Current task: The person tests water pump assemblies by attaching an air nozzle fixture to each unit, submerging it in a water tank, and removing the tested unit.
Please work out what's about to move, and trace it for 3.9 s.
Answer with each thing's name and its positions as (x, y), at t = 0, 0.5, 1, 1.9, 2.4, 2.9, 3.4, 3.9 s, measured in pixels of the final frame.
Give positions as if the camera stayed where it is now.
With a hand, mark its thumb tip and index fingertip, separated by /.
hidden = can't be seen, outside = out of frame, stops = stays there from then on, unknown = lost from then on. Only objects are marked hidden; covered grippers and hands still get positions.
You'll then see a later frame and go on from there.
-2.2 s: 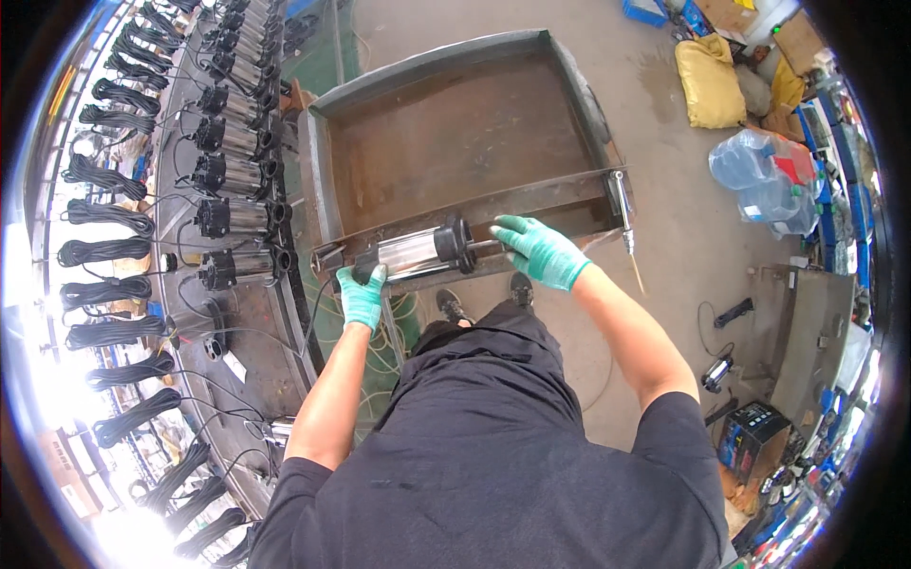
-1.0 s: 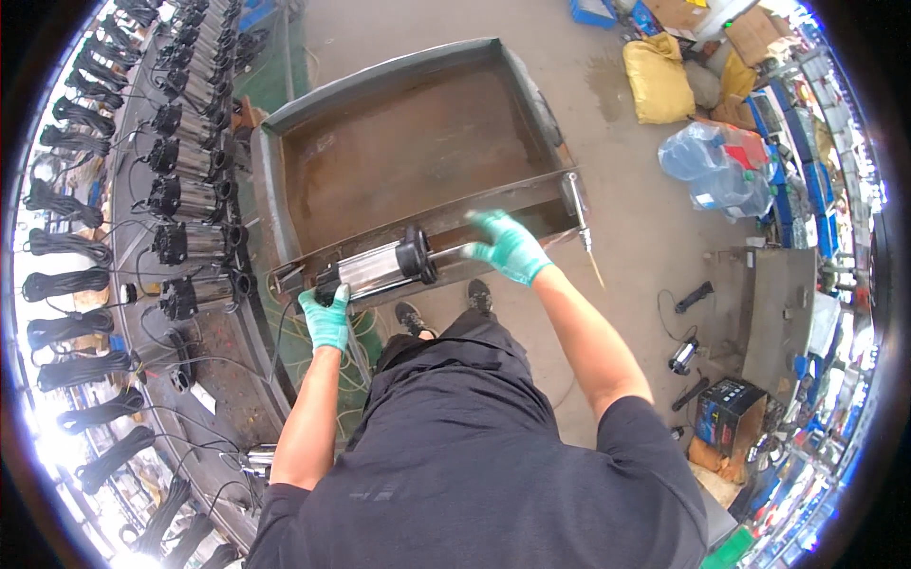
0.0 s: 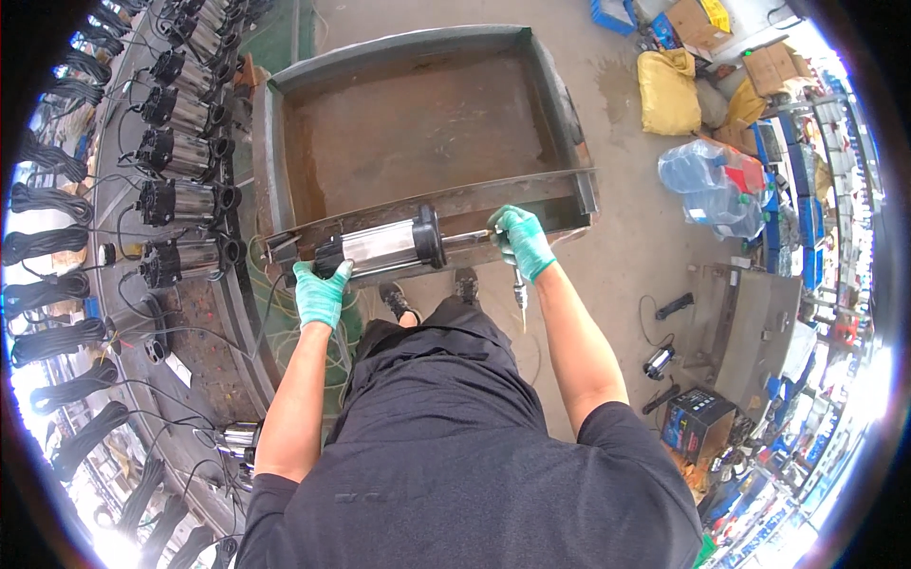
air inflator nozzle with hose: (515, 273) (509, 274) (534, 265) (583, 207) stops
metal tube fixture with crossbar: (282, 245) (282, 245) (282, 245) (288, 243) (284, 238) (293, 261) (302, 269) (311, 263)
left hand: (349, 264)/(316, 260) (350, 263)/(317, 262) (349, 262)/(319, 258) (289, 255)/(278, 237) (283, 237)/(278, 229) (295, 256)/(291, 252) (300, 252)/(308, 265) (317, 270)/(315, 251)
right hand: (502, 221)/(493, 225) (495, 221)/(487, 227) (519, 216)/(520, 207) (448, 202)/(458, 184) (431, 208)/(435, 197) stops

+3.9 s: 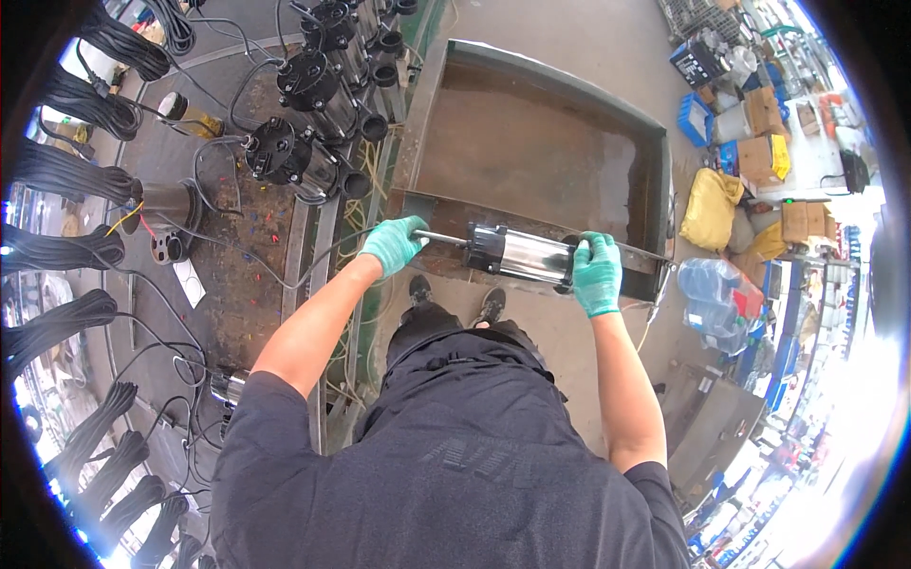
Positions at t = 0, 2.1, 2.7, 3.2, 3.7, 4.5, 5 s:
steel and black water pump: (528, 255) (529, 257) (528, 256) (529, 257) (532, 258) (553, 265) (528, 260)
air inflator nozzle with hose: (660, 284) (660, 284) (660, 284) (660, 284) (660, 284) (595, 260) (390, 286)
metal tube fixture with crossbar: (441, 238) (439, 243) (440, 241) (440, 241) (434, 240) (465, 250) (450, 243)
left hand: (426, 245)/(427, 225) (432, 253)/(409, 240) (427, 215)/(411, 248) (426, 253)/(416, 250) (416, 247)/(406, 232) (526, 290)/(516, 251) (360, 214)/(375, 231)
right hand: (584, 244)/(585, 237) (577, 249)/(578, 241) (577, 250)/(578, 242) (576, 249)/(577, 243) (571, 248)/(574, 243) (573, 305)/(576, 293) (559, 259)/(565, 244)

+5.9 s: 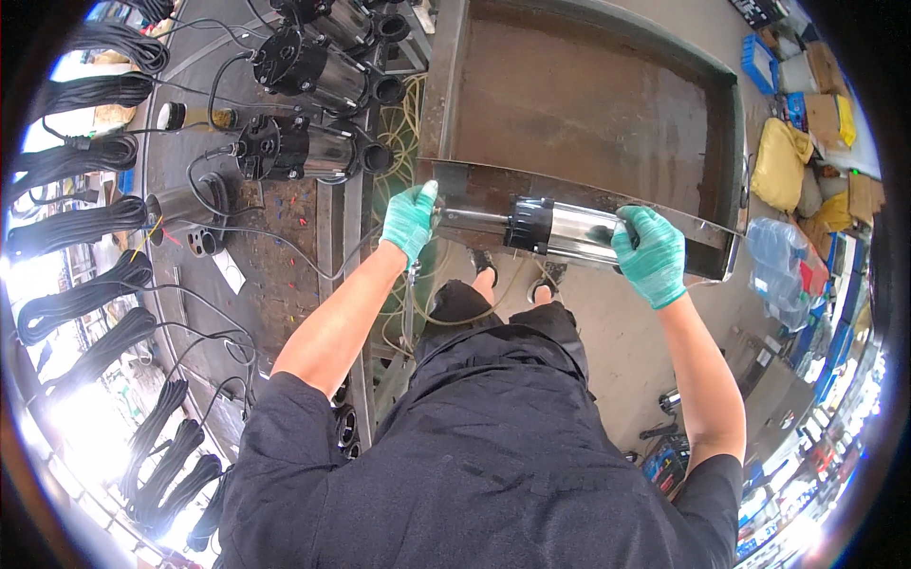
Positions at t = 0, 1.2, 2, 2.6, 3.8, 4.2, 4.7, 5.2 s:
steel and black water pump: (574, 233) (612, 249) (589, 240) (662, 157) (584, 133) stops
air inflator nozzle with hose: (419, 245) (707, 279) (730, 262) stops
metal tube fixture with crossbar: (471, 215) (507, 239) (487, 230) (560, 114) (513, 119) stops
left hand: (434, 183)/(441, 203) (583, 255)/(579, 225) (411, 232)/(396, 229) (449, 221)/(433, 215) (489, 127)/(476, 142) (479, 123)/(463, 142) (473, 123)/(456, 141) (472, 123)/(454, 142)
right hand: (622, 226)/(624, 215) (690, 314)/(695, 310) (639, 250)/(648, 230) (719, 172)/(718, 167) (682, 161)/(686, 158) (707, 176)/(707, 185) stops

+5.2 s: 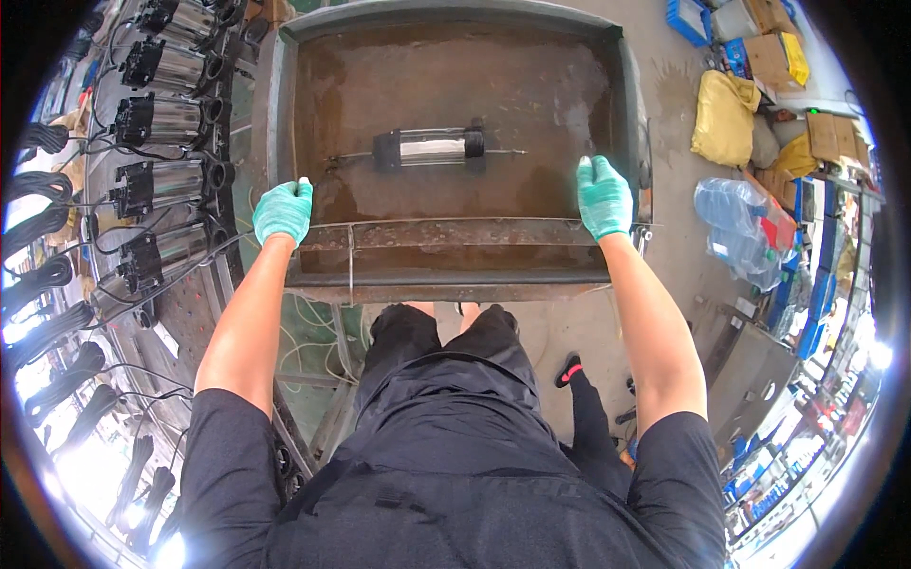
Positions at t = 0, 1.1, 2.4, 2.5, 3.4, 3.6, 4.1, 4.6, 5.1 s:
steel and black water pump: (430, 148) (428, 147) (435, 160) (437, 162) (442, 158) (424, 153) (364, 245) (413, 251) (414, 253)
metal tube fixture with brass tip: (507, 151) (508, 151) (483, 176) (485, 178) (481, 173) (483, 179) (469, 235) (504, 244) hidden
metal tube fixture with crossbar: (350, 156) hidden hidden hidden hidden hidden (260, 283) (296, 277) (325, 256)
left hand: (304, 178)/(298, 197) (353, 159)/(355, 147) (439, 161)/(425, 157) (439, 162)/(427, 159) (426, 160)/(410, 158) (411, 168)/(388, 166) (440, 263)/(406, 261) (424, 277)/(400, 256) (300, 268)/(302, 254)
right hand: (585, 160)/(589, 169) (582, 157)/(586, 167) (579, 155)/(579, 165) (580, 155)/(580, 165) (573, 158)/(580, 164) (541, 183)/(553, 161) (478, 260)/(482, 242) (501, 275)/(503, 257) (419, 258)/(432, 233)

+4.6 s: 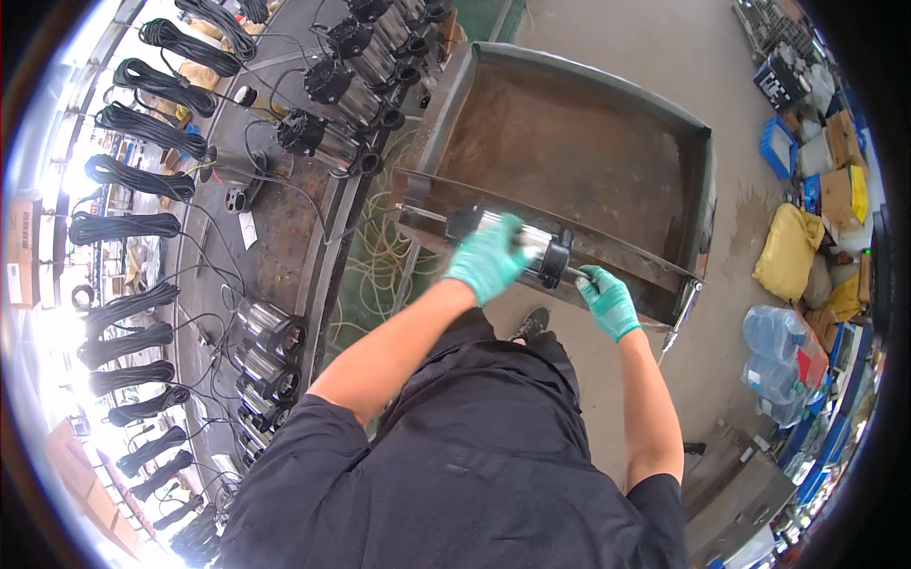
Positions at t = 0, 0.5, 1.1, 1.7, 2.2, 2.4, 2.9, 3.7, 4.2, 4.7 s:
metal tube fixture with crossbar: (421, 213) (436, 219) (441, 220) (445, 222) (443, 222) (435, 219) (438, 219) (415, 191) stops
left hand: (528, 246)/(516, 225) (421, 216)/(423, 210) (428, 209)/(428, 210) (437, 202)/(440, 219) (433, 200)/(437, 212) (417, 214)/(423, 212) (421, 201)/(422, 214) (469, 250)/(462, 213) stops
right hand: (577, 283)/(582, 273) (529, 232)/(544, 219) (545, 230)/(555, 227) (545, 231)/(555, 229) (545, 232)/(555, 228) (544, 231)/(555, 228) (543, 232)/(554, 228) (603, 262)/(618, 265) (577, 288)/(582, 293) (581, 280)/(584, 277)

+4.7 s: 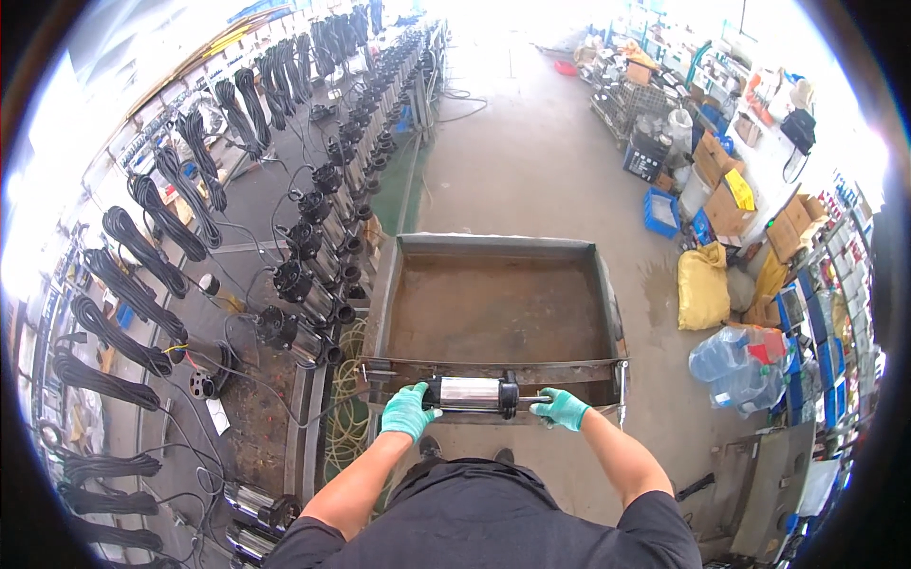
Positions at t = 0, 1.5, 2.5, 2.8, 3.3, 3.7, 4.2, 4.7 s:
steel and black water pump: (470, 395) (471, 394) (473, 394) (495, 387) (543, 383) (538, 384) (477, 392) (516, 384)
metal tube fixture with brass tip: (535, 400) (536, 398) (582, 401) (603, 412) (615, 384) hidden hidden hidden
left hand: (439, 413)/(423, 384) (440, 412)/(424, 383) (384, 397)/(379, 402) (408, 391)/(406, 400) (472, 391)/(469, 402) (480, 395)/(476, 405) (357, 371)/(365, 381) (427, 382)/(425, 378)
right hand: (531, 404)/(533, 401) (546, 382)/(535, 391) (588, 409)/(588, 403) (608, 423)/(612, 421) (618, 392)/(619, 388) (591, 397)/(595, 390) (530, 386)/(539, 372) (562, 386)/(559, 377)

